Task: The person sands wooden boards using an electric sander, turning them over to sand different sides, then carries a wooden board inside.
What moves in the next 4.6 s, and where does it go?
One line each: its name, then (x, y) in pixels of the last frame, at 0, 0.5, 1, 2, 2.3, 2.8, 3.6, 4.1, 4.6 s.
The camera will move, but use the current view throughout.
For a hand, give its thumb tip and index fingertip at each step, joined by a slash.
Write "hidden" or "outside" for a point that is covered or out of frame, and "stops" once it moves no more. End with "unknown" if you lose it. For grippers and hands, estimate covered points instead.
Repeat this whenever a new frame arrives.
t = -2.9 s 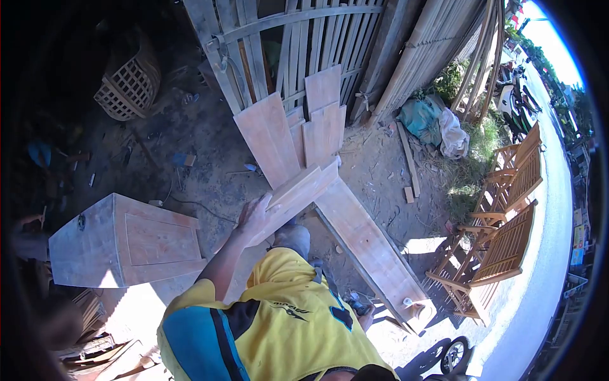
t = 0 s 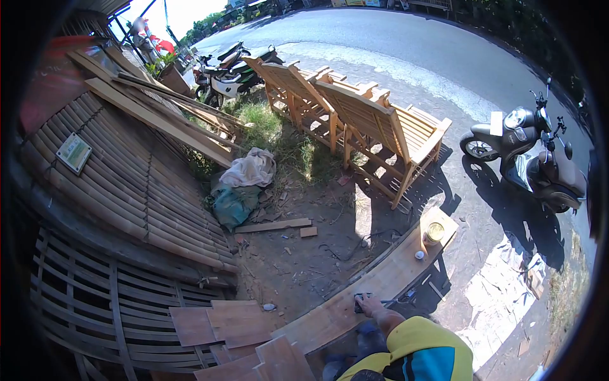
pale sanded wooden board: hidden hidden (264, 346) (251, 333) (257, 326) (239, 356) (283, 371) (274, 359) (258, 312)

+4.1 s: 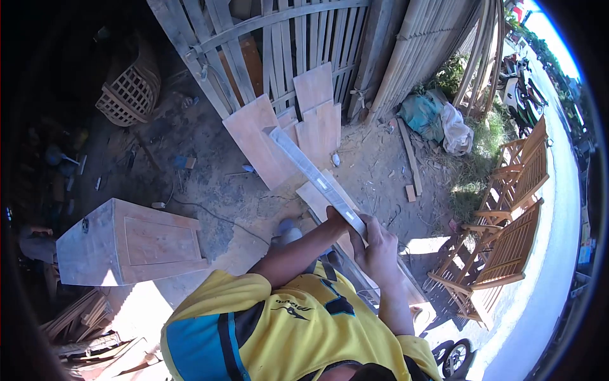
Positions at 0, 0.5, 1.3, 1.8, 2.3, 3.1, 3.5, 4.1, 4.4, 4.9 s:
pale sanded wooden board: (319, 183) (368, 163) (263, 169) (272, 170) (279, 166) (274, 156) stops
left hand: (338, 196)/(356, 188) (359, 203)/(378, 212) (215, 188)/(212, 175) (238, 185)/(239, 177) (250, 178)/(250, 172) (244, 164)/(239, 163) (235, 183)/(230, 177) (229, 266)/(227, 267) (196, 225)/(194, 226) (82, 119)/(88, 113)
right hand: (353, 231)/(358, 214) (385, 198)/(394, 190) (260, 141)/(249, 136) (277, 156)/(270, 154) (283, 153)/(277, 153) (292, 174)/(292, 167) (324, 221)/(327, 216) (314, 220)/(315, 215) (300, 204)/(301, 200) (236, 174)/(240, 172)

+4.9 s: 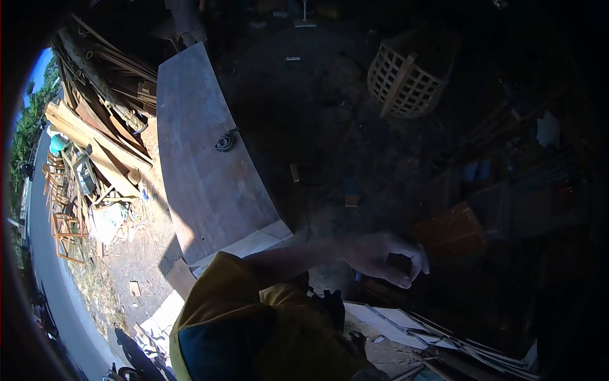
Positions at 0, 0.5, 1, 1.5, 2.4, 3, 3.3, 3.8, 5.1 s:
orange-brown varnished wooden panel: (449, 233) (449, 233) (449, 233) (449, 233) (452, 235) (443, 237) (436, 243) (439, 257) (395, 276)
left hand: (400, 291)/(410, 281) (496, 311)/(505, 320) (437, 199)/(435, 200) (444, 187)/(442, 186) (472, 220)/(478, 217) (463, 224)/(467, 222) (456, 239)/(458, 237) (467, 249)/(465, 246) (413, 256)/(412, 265)
right hand: (348, 330)/(351, 329) (369, 310)/(370, 311) (366, 299)/(365, 303) (395, 277)/(392, 282) (423, 272)/(419, 277) (400, 250)/(392, 253) (409, 281)/(400, 284) (382, 202)/(374, 204) (327, 228)/(319, 228)

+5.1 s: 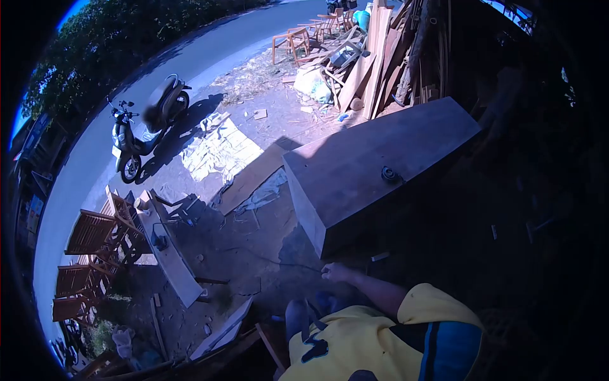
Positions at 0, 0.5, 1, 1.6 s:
orange-brown varnished wooden panel: (270, 348) (236, 292) (207, 259) (168, 239)
left hand: (286, 360)/(277, 359) (251, 317)/(246, 318) (223, 282)/(218, 283) (171, 252)/(170, 259)
right hand: (321, 276)/(323, 270) (295, 248)/(298, 244) (286, 222)/(289, 219) (286, 209)/(288, 208)

